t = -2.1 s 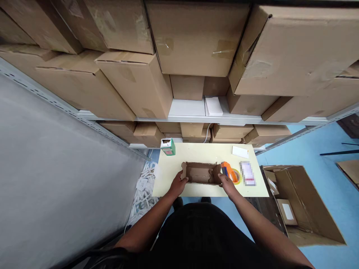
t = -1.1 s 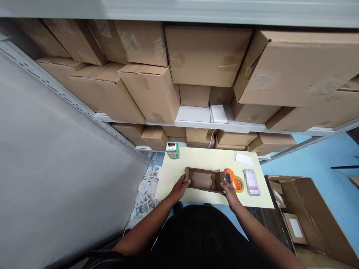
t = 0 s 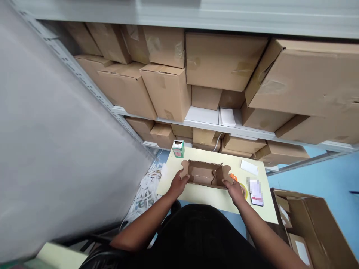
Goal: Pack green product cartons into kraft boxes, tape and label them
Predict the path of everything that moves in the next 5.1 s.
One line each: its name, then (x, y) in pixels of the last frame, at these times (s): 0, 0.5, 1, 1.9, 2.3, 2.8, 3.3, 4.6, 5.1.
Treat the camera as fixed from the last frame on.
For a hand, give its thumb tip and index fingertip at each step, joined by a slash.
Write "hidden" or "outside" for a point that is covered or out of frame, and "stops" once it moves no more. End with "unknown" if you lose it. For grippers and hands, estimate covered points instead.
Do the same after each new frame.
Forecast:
small kraft cardboard box: (205, 174) (189, 186) outside outside outside hidden hidden (170, 219) (191, 177)
crumpled white packing paper: hidden hidden hidden hidden outside hidden hidden (160, 232) (184, 180)
left hand: (188, 174)/(183, 169) (168, 205)/(166, 198) outside outside unknown
right hand: (223, 180)/(223, 178) (208, 179)/(207, 179) (146, 237)/(151, 231) outside outside unknown

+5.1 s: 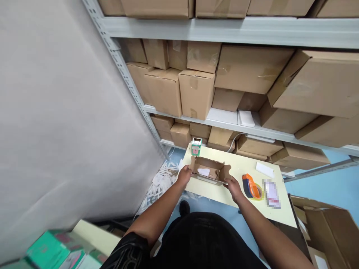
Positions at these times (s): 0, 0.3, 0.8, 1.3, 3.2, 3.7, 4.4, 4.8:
small kraft cardboard box: (210, 170) (209, 167) (208, 166) (212, 163) (207, 175) (145, 234) outside outside
green product carton: (196, 147) (196, 147) (196, 143) (204, 144) (205, 176) (145, 231) outside outside
left hand: (193, 169)/(194, 167) (194, 163)/(192, 160) (201, 143)/(198, 137) (197, 137)/(194, 133) (193, 183)/(195, 187) outside outside unknown
right hand: (224, 179)/(223, 176) (225, 173)/(224, 173) (233, 177)/(232, 176) (230, 158)/(228, 158) (223, 174)/(224, 178) unknown

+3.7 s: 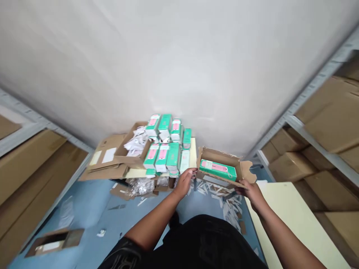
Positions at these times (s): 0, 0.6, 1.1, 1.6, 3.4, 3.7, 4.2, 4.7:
small kraft cardboard box: (219, 170) (172, 156) (171, 153) (173, 155) (313, 231) (314, 229) (318, 234) (317, 234)
green product carton: (218, 170) (174, 157) (173, 155) (179, 159) (298, 229) (305, 233) (305, 233) hidden
crumpled white packing paper: hidden hidden (118, 137) (166, 149) (320, 229) (324, 231) hidden hidden
left hand: (191, 171)/(197, 170) (138, 152)/(137, 143) (123, 139)/(125, 141) (156, 150)/(157, 148) (290, 216)/(298, 203) (285, 213)/(301, 211) (301, 207)/(316, 204) (303, 216)/(307, 215)

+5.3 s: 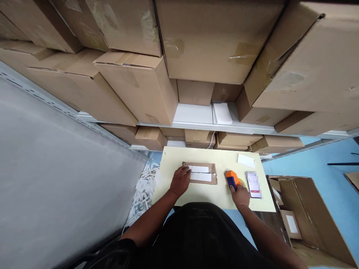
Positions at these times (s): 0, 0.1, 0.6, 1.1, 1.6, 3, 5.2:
orange and blue tape dispenser: (233, 181) (234, 180) (203, 171) (201, 172) (204, 173) (239, 175) (231, 177)
left hand: (188, 176)/(192, 171) (187, 176)/(193, 170) (187, 174)/(190, 170) (192, 166)/(192, 170) (172, 168)/(175, 171) (195, 181)/(190, 165) (185, 173)/(186, 171)
right hand: (233, 186)/(236, 188) (237, 185)/(238, 187) (203, 170)/(208, 173) (200, 171)/(208, 175) (203, 173)/(211, 175) (238, 173)/(249, 178) unknown

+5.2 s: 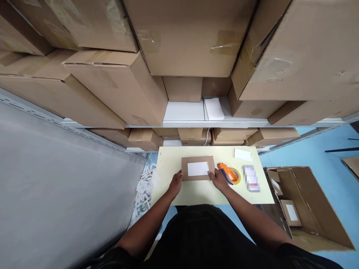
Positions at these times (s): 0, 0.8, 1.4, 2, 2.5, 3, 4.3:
small kraft cardboard box: (198, 168) (198, 165) (198, 165) (196, 164) (190, 165) (193, 167) (197, 169)
orange and blue tape dispenser: (228, 173) (229, 181) (236, 185) (226, 195) (221, 197) (212, 201) (210, 213)
left hand: (181, 173)/(183, 171) (215, 170)/(214, 172) (228, 173)/(224, 176) (225, 166)/(221, 165) (213, 167)/(214, 161) (175, 173)/(190, 166) (202, 187)/(197, 169)

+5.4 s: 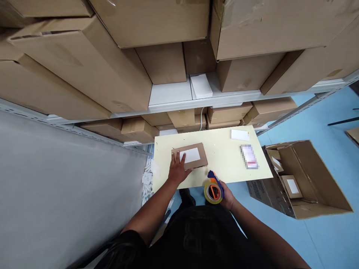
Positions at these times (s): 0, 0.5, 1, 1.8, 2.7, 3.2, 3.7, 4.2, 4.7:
orange and blue tape dispenser: (214, 188) (210, 158) (211, 188) hidden (215, 165) (216, 180) (226, 181) (170, 92) (164, 94)
left hand: (192, 169)/(184, 154) (194, 177)/(192, 159) (199, 169)/(192, 153) (197, 170)/(190, 153) (195, 173)/(191, 155) stops
right hand: (218, 180)/(211, 182) (212, 151)/(208, 156) (215, 179)/(208, 181) unknown

